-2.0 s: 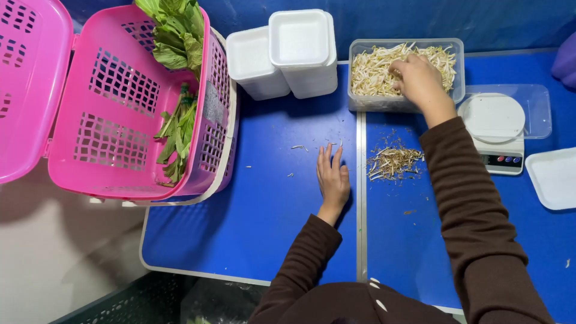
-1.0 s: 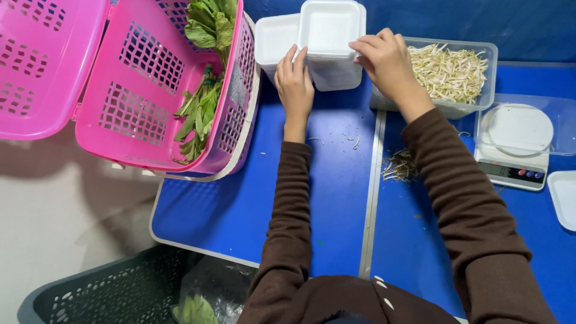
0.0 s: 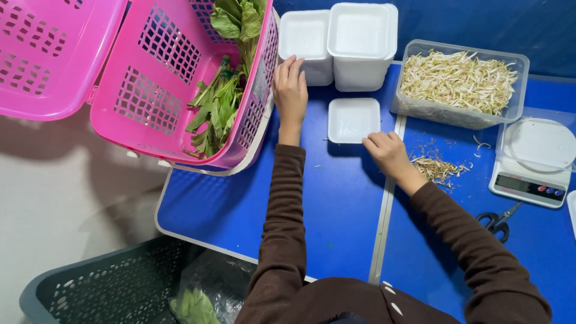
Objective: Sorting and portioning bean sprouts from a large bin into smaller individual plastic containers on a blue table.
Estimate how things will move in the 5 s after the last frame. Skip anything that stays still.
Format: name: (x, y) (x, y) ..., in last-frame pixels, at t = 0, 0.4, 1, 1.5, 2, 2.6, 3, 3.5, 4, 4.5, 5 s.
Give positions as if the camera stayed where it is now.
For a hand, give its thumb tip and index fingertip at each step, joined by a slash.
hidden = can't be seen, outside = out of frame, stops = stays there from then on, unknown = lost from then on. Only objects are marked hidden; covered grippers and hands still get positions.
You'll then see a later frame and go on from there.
white foam tray: (359, 30) (359, 30) (362, 30) (336, 69) (312, 119) (308, 117) stops
clear plastic bin of bean sprouts: (460, 83) (460, 83) (460, 83) (460, 83) (460, 83) (460, 83) (463, 86) (452, 101) (443, 118) stops
left hand: (300, 72)/(302, 60) (328, 61)/(347, 44) (333, 64)/(352, 48) (320, 99)/(325, 95) (302, 138)/(306, 141) (326, 142)/(334, 125) (398, 112)/(411, 100) (390, 122)/(401, 114) (400, 127)/(407, 121) (400, 127)/(405, 120) (429, 103)/(437, 99)
right hand: (375, 139)/(368, 143) (363, 153)/(364, 144) (373, 180)/(371, 170) (400, 195)/(398, 187) (404, 204)/(400, 197) (469, 144)/(466, 138) (428, 123)/(431, 105) (431, 129)/(435, 130) (420, 147)/(425, 146) (429, 139)/(433, 136) (432, 121)/(436, 120)

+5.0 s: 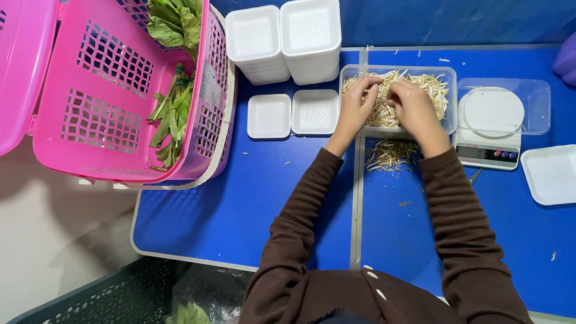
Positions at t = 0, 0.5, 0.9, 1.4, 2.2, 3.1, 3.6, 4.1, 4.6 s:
left hand: (377, 86)/(384, 81) (374, 93)/(381, 86) (372, 91)/(379, 84) (376, 66)/(394, 60) (374, 79)/(393, 72) (373, 81)/(393, 72) (380, 84)/(399, 75) (383, 83)/(405, 78) (386, 87)/(408, 82)
right hand: (386, 102)/(390, 101) (384, 119)/(383, 96) (388, 101)/(390, 96) (394, 82)/(397, 72) (398, 96)/(396, 90) (405, 82)/(404, 79) (417, 75)/(416, 73) (426, 71)/(426, 67) (426, 82)/(421, 78)

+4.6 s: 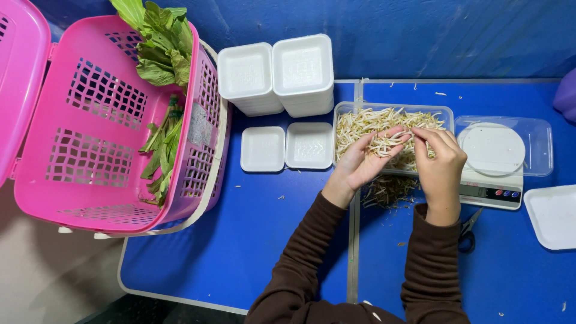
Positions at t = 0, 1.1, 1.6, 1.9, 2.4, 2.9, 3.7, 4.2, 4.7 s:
handful of bean sprouts: (387, 143) (380, 142) (381, 142) (383, 142) (391, 150) (392, 163) (488, 143) stops
left hand: (377, 132)/(399, 129) (372, 132)/(395, 128) (367, 129)/(395, 125) (367, 129)/(395, 124) (373, 135)/(385, 113) (398, 148)/(401, 127) (370, 146)/(379, 132) (334, 121)/(347, 102) (351, 73)/(362, 57)
right hand: (417, 134)/(411, 131) (422, 158)/(414, 152) (416, 143)/(412, 128) (413, 132)/(416, 114) (397, 128)/(386, 120) (392, 138)/(378, 130) (507, 123)/(496, 126) (303, 267)/(306, 266) (308, 306)/(305, 312)

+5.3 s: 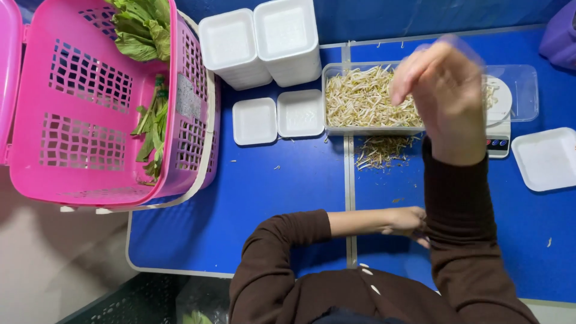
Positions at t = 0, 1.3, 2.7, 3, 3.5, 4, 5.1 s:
handful of bean sprouts: hidden hidden (405, 83) (398, 83) (389, 86) (368, 102) (376, 104)
left hand: (428, 232)/(443, 234) (430, 270)/(430, 267) (338, 78)/(343, 65) (339, 77)/(347, 65) (349, 85)/(365, 75) (361, 86)/(380, 78) (369, 89)/(387, 79)
right hand: (428, 67)/(412, 85) (363, 126)/(349, 103) (393, 81)/(399, 69) (384, 84)/(390, 73) (393, 79)/(401, 68) (366, 93)/(368, 79) (403, 84)/(399, 81)

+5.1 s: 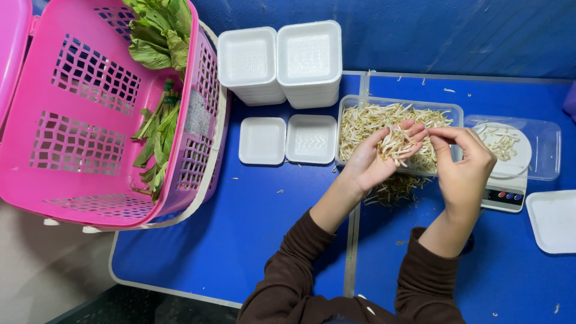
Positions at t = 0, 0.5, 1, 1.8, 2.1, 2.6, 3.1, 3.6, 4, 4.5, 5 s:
handful of bean sprouts: (396, 144) (393, 142) (399, 142) (392, 145) (391, 147) (386, 152) (417, 143) (484, 145) stops
left hand: (392, 129)/(412, 122) (391, 127)/(410, 119) (390, 124)/(407, 111) (376, 122)/(401, 110) (370, 122)/(394, 104) (381, 133)/(394, 100) (392, 148)/(405, 122) (374, 135)/(387, 122) (369, 130)/(382, 118) (360, 131)/(373, 118) (348, 125)/(364, 117)
right hand: (434, 135)/(430, 131) (420, 124)/(414, 117) (437, 123)/(427, 108) (423, 127)/(412, 118) (415, 128)/(405, 121) (398, 130)/(390, 124) (416, 122)/(414, 116) (553, 114)/(541, 110) (406, 138)/(405, 117) (386, 154)/(385, 125) (400, 126)/(400, 124)

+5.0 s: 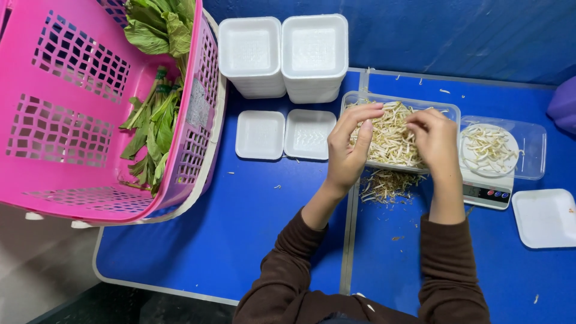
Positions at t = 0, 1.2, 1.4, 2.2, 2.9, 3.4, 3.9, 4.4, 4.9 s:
handful of bean sprouts: (409, 130) (388, 139) (389, 139) (378, 135) (383, 139) (379, 140) (385, 137) (391, 146) (391, 157)
left hand: (368, 118)/(385, 110) (384, 121)/(404, 113) (383, 122)/(404, 115) (370, 119)/(388, 110) (377, 120)/(393, 113) (373, 119)/(390, 110) (376, 120)/(393, 106) (372, 121)/(384, 100) (394, 136)/(399, 106)
right hand: (405, 123)/(406, 121) (396, 132)/(397, 122) (407, 131)/(411, 123) (389, 158)/(380, 154) (408, 147)/(408, 151) (444, 132)/(451, 111) (419, 131)/(403, 115) (422, 128)/(408, 113) (396, 128)/(383, 121)

